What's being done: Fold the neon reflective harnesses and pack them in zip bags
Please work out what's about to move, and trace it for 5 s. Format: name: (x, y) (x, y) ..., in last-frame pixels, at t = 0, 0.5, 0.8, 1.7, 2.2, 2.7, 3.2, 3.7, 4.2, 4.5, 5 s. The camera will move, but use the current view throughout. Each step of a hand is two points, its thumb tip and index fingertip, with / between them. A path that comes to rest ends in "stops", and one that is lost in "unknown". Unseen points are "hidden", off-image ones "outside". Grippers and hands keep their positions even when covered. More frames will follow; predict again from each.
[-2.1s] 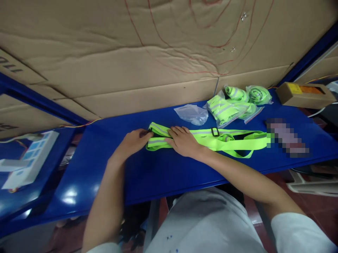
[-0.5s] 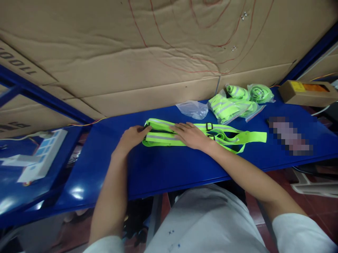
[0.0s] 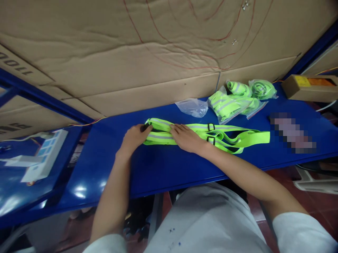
neon reflective harness: (206, 136) (206, 137) (206, 137) (212, 137) (216, 138) (216, 137) (208, 138) (196, 140) (198, 139) (202, 139) (207, 139)
left hand: (153, 126)/(149, 130) (156, 130)/(145, 125) (154, 129)/(147, 123) (155, 128)/(159, 115) (164, 129)/(166, 119) (167, 130)/(158, 120) (160, 131)/(156, 123) (156, 132)/(152, 125) (157, 130)/(153, 124) (156, 130)/(152, 123) (164, 133)/(166, 119)
right hand: (177, 136)/(169, 131) (170, 140)/(167, 131) (173, 139)/(166, 131) (180, 141)/(175, 131) (190, 139)/(185, 131) (192, 140)/(186, 132) (205, 147)/(207, 128) (238, 146)/(232, 137) (248, 139)/(248, 136) (176, 152)/(177, 133) (181, 140)/(180, 128)

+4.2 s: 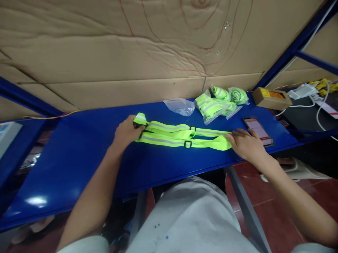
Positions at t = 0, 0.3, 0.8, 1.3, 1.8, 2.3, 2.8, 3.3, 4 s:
neon reflective harness: (185, 136) (188, 136) (193, 136) (194, 136) (197, 136) (196, 135) (200, 137) (202, 140) (201, 143)
left hand: (144, 127)/(140, 121) (143, 127)/(138, 119) (152, 130)/(154, 116) (156, 127)/(148, 116) (158, 127)/(152, 116) (157, 128)/(151, 115) (173, 131)/(173, 124) (176, 134)/(176, 124) (178, 134)/(179, 125)
right hand: (227, 136)/(227, 134) (164, 147)/(166, 129) (169, 137)/(168, 126) (174, 136)/(174, 125) (181, 136)/(179, 123) (172, 137)/(172, 125) (172, 137)/(173, 126) (179, 142)/(178, 137) (191, 131)/(186, 132)

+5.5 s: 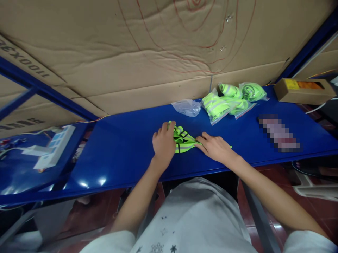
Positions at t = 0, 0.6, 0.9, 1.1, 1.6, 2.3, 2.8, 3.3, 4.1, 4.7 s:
neon reflective harness: (189, 141) (191, 143) (193, 142) (197, 142) (204, 143) (205, 142) (203, 153) (197, 151) (205, 154) (204, 156)
left hand: (169, 136)/(174, 124) (186, 137)/(182, 123) (188, 138)/(183, 123) (194, 139)/(197, 125) (202, 148)/(212, 136) (205, 143)/(198, 127) (202, 153)/(208, 132) (197, 148)/(192, 132) (211, 163)/(206, 128) (205, 166)/(206, 132)
right hand: (196, 145)/(198, 141) (204, 147)/(202, 145) (207, 149)/(204, 145) (206, 151)/(203, 144) (209, 156)/(207, 147) (223, 157)/(214, 151) (202, 143)/(200, 142) (199, 143)/(197, 139) (207, 142)/(204, 136) (199, 145)/(203, 144)

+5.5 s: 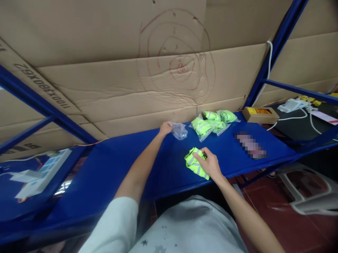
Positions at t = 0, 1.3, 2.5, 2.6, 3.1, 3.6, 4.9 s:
neon reflective harness: (196, 163) (180, 154) (181, 153) (181, 151) (182, 148) (183, 146) (180, 144)
clear plastic zip bag: (178, 131) (161, 144) (161, 142) (161, 141) (159, 145) (164, 135) (168, 132)
left hand: (176, 124)/(173, 127) (169, 154)/(169, 154) (166, 148)/(166, 148) (166, 147)/(166, 148) (169, 146)/(169, 146) (172, 148)/(174, 144) (172, 150)/(170, 150)
right hand: (193, 154)/(199, 157) (173, 149)/(175, 149) (173, 146)/(179, 147) (173, 144)/(179, 145) (176, 140)/(183, 142) (176, 139)/(182, 140) (176, 137)/(181, 134)

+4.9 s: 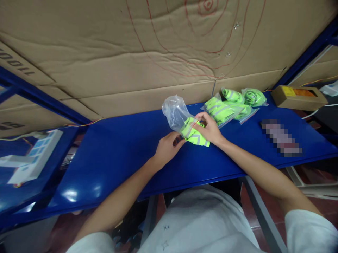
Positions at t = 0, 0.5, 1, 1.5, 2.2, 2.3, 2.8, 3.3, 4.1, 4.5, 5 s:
neon reflective harness: (195, 133) (195, 131) (186, 129) (180, 133) (170, 125) (170, 125) (168, 128) (163, 123) (168, 129) (174, 130) (171, 125)
clear plastic zip bag: (177, 115) (177, 117) (172, 118) (163, 122) (153, 118) (153, 119) (148, 118) (159, 121) (170, 131) (175, 132) (173, 128)
left hand: (183, 139)/(181, 139) (184, 139)/(182, 142) (182, 141)/(181, 144) (183, 133)/(178, 123) (174, 127)/(174, 118) (174, 128)/(174, 119) (167, 125)/(169, 120) (173, 127)/(176, 125) (180, 132)/(184, 131) (184, 136)/(185, 138) (177, 128)/(178, 135)
right hand: (191, 123)/(196, 120) (191, 119)/(196, 120) (186, 117)/(187, 119) (179, 124)/(180, 119) (176, 129)/(179, 128) (176, 130)/(180, 128) (177, 130)/(179, 129) (175, 134)/(177, 134) (177, 145)/(180, 125) (181, 136)/(181, 126) (187, 129)/(179, 129)

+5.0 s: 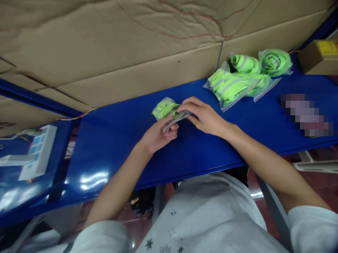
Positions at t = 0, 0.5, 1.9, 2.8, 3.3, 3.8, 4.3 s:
neon reflective harness: (166, 110) (177, 124) (181, 134) (185, 139) (187, 142) (189, 145) (192, 148)
clear plastic zip bag: (169, 114) (175, 121) (181, 129) (184, 134) (187, 138) (189, 141) (191, 145)
left hand: (174, 113)/(177, 121) (162, 114)/(165, 107) (165, 110)/(168, 110) (169, 113)/(173, 113) (174, 116)/(177, 116) (179, 120)/(181, 119) (181, 123)/(183, 121)
right hand: (186, 114)/(178, 114) (186, 110)/(184, 109) (191, 104)/(195, 106) (190, 112)/(192, 111) (189, 117)/(190, 115) (190, 120)/(188, 119) (187, 122)/(186, 123)

